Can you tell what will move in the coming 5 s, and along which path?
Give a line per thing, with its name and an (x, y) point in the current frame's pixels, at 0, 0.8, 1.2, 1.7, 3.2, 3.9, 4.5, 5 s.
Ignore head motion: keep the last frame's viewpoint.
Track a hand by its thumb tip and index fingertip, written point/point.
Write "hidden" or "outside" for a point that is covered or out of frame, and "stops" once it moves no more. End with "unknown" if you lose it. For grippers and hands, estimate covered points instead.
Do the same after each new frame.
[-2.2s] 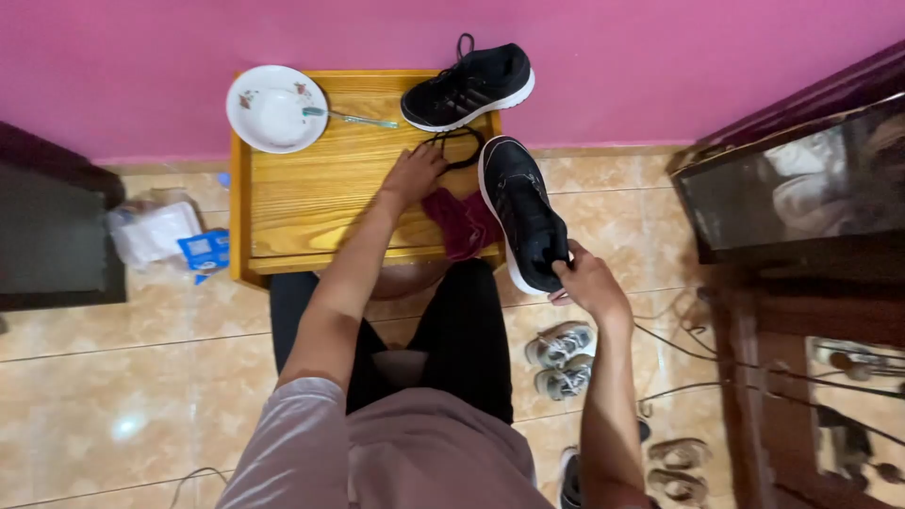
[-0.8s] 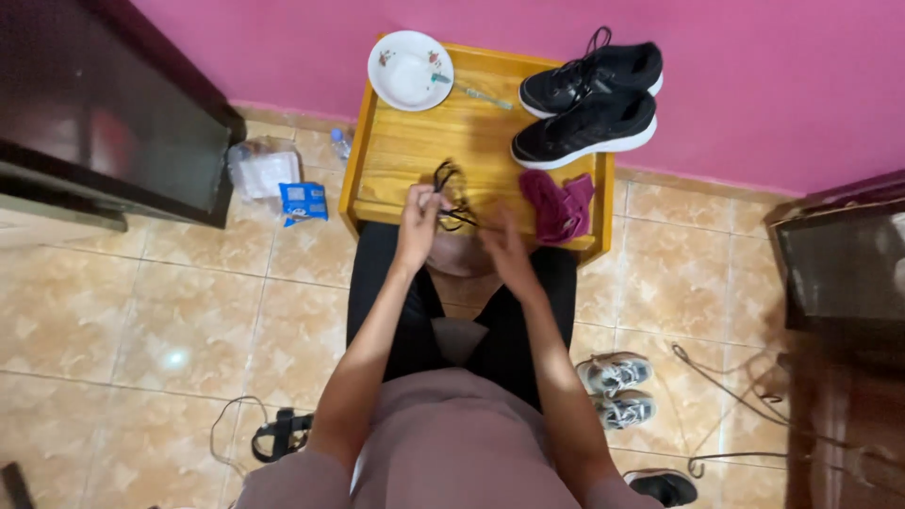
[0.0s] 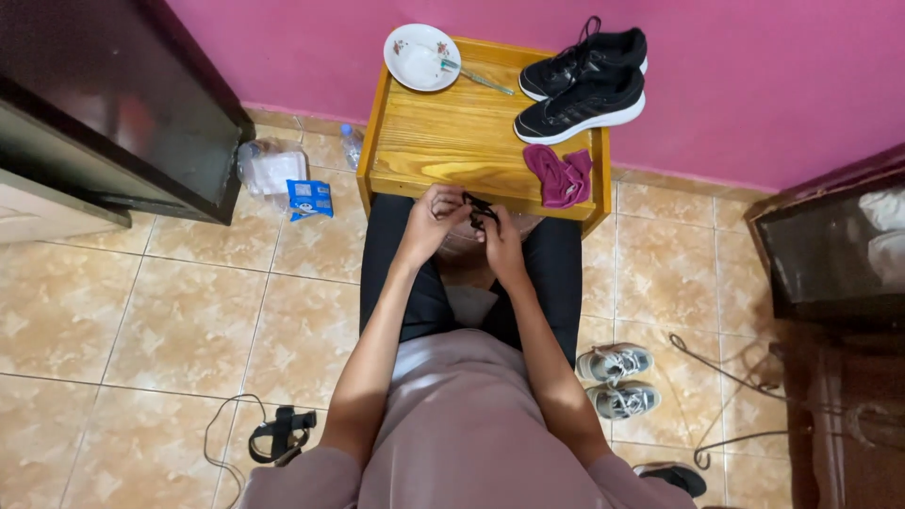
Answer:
black shoelace: (477, 211) (480, 202) (444, 148) (434, 104) (490, 99) (471, 122) (465, 125) (467, 130)
green toothbrush: (477, 76) (477, 76) (477, 76) (477, 76) (477, 76) (463, 75) (446, 61) (444, 69)
left hand: (471, 210)/(462, 189) (442, 188)/(443, 186) (351, 128)/(357, 134) (272, 149)/(281, 147) (392, 156)/(393, 140) (396, 166)/(392, 162) stops
right hand: (486, 213)/(477, 218) (495, 215)/(495, 217) (523, 176)/(532, 172) (622, 90)/(617, 78) outside (478, 87)/(478, 66) (461, 73)/(462, 73) (455, 79)/(455, 75)

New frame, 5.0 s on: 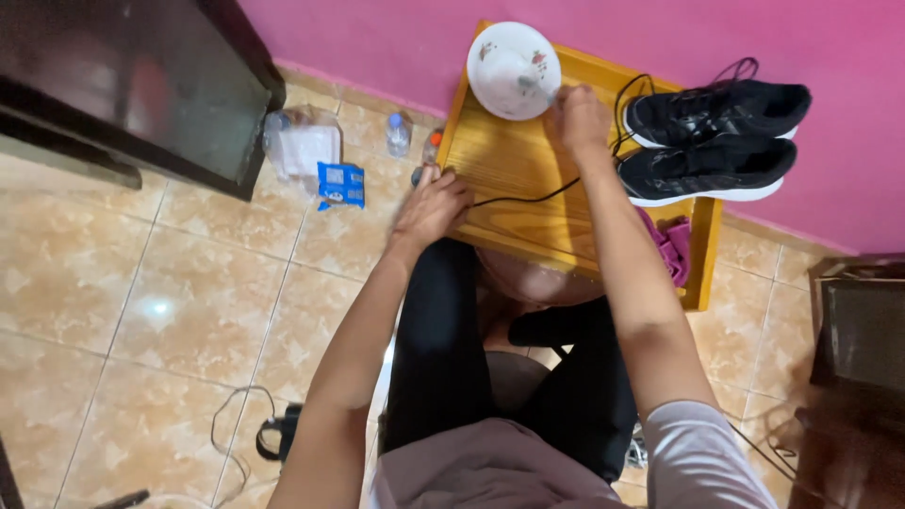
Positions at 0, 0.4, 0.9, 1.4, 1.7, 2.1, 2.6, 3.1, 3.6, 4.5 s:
black shoelace: (564, 188) (585, 192) (576, 201) (580, 200) (583, 198) (581, 193) (577, 188) (577, 183) (573, 178) (565, 159)
green toothbrush: (547, 95) (538, 158) (506, 247) (526, 240) (518, 237) (515, 240) (516, 239) (548, 226) (501, 242) (512, 238)
right hand: (557, 110)/(558, 105) (540, 183)/(542, 170) (508, 266)/(506, 252) (524, 254)/(520, 244) (519, 252)/(516, 245) (519, 263)/(513, 246) (513, 256)/(511, 243) (545, 243)/(542, 238) (500, 261)/(497, 250) (514, 261)/(508, 248)

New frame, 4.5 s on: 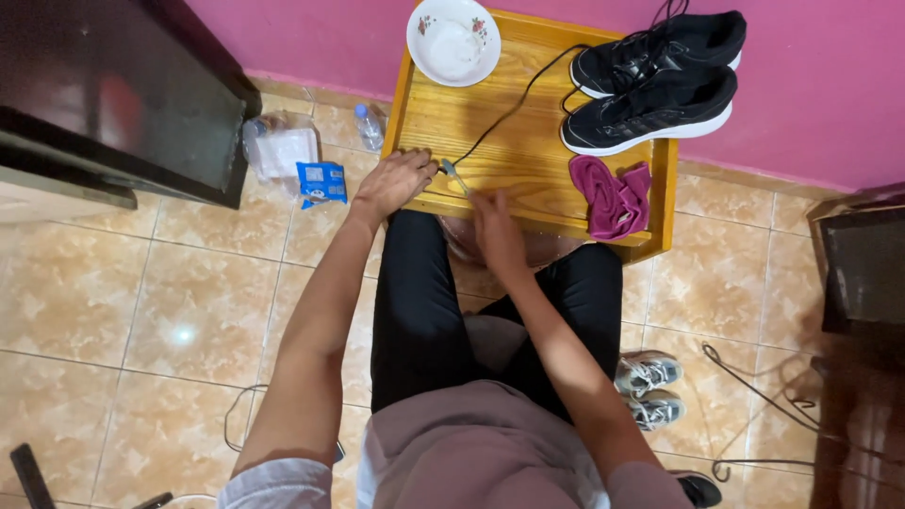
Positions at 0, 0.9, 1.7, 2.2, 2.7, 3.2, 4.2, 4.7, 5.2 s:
green toothbrush: (465, 189) (505, 171) (466, 191) (506, 163) (463, 190) (495, 168) (492, 173) (506, 168) (481, 185)
right hand: (475, 216)/(469, 204) (512, 195)/(507, 185) (481, 217)/(475, 203) (515, 190)/(508, 178) (479, 212)/(471, 202) (506, 195)/(502, 185) (500, 202)/(494, 187) (515, 191)/(513, 184) (492, 207)/(489, 200)

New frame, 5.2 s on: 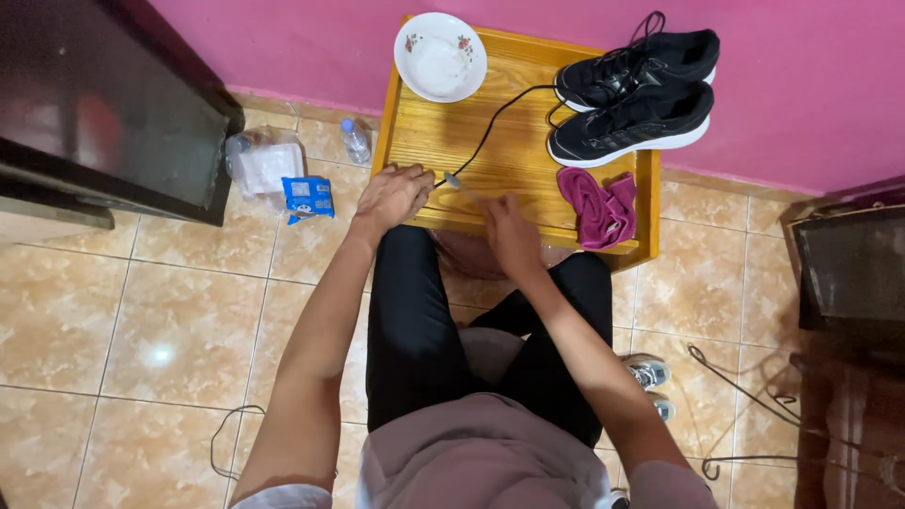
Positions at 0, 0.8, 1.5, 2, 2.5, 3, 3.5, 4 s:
black shoelace: (489, 126) (499, 139) (498, 138) (501, 139) (501, 141) (493, 144) stops
green toothbrush: (474, 197) (495, 183) (480, 182) (503, 179) (467, 202) (492, 181) (468, 192) (503, 177)
right hand: (486, 218)/(482, 211) (503, 201)/(504, 195) (493, 211)/(489, 195) (513, 201)/(511, 195) (486, 225)/(478, 215) (504, 205)/(501, 197) (487, 215)/(477, 204) (513, 201)/(508, 189)

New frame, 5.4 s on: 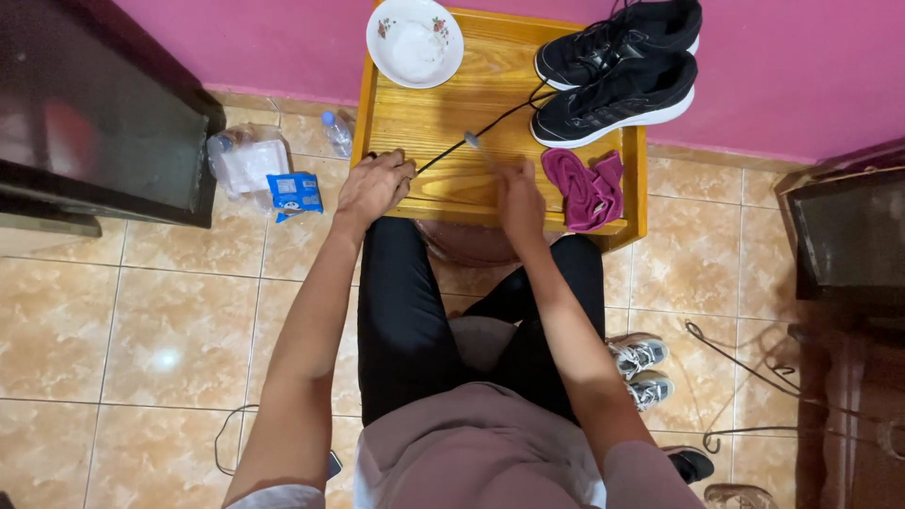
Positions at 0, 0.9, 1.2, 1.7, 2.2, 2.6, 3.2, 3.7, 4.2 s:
green toothbrush: (489, 158) (491, 160) (469, 171) (480, 158) (464, 168) (482, 155) (464, 163) (485, 150) (456, 172)
left hand: (410, 178)/(407, 180) (402, 182)/(411, 178) (404, 180)/(402, 180) (401, 185)/(418, 178) (403, 186)/(419, 180) (402, 185)/(424, 176) stops
right hand: (500, 180)/(494, 171) (498, 188)/(492, 176) (479, 199)/(472, 187) (490, 185)/(481, 176) (480, 191)/(472, 183) (498, 184)/(485, 171) (479, 179)/(476, 170) (495, 179)/(487, 164) (472, 191)/(467, 183)

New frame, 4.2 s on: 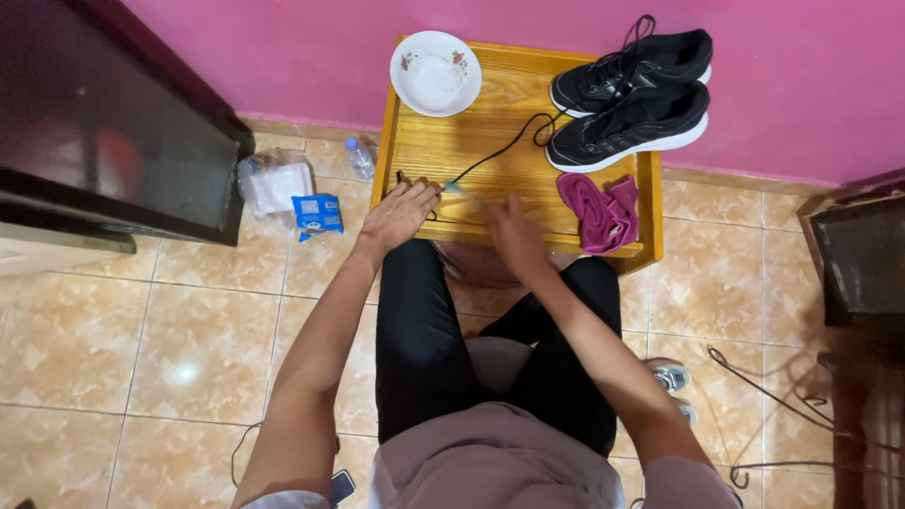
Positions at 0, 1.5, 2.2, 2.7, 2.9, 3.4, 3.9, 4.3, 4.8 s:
black shoelace: (489, 157) (486, 148) (475, 136) (485, 145) (499, 145) (492, 156) (493, 163) (493, 162) (487, 172)
green toothbrush: (474, 201) (505, 186) (485, 177) (485, 192) (490, 178) (499, 186) (502, 181) (476, 202) (515, 186)
left hand: (422, 209)/(438, 200) (432, 201)/(419, 203) (426, 203)/(434, 195) (423, 207)/(438, 195) (426, 207)/(436, 199) (422, 210)/(431, 198) (424, 215)/(439, 200) stops
right hand: (489, 219)/(484, 211) (514, 212)/(514, 203) (495, 198)/(493, 191) (501, 208)/(492, 205) (504, 207)/(503, 192) (512, 212)/(507, 200) (508, 210)/(508, 196) (493, 234)/(483, 214) (523, 213)/(515, 197)

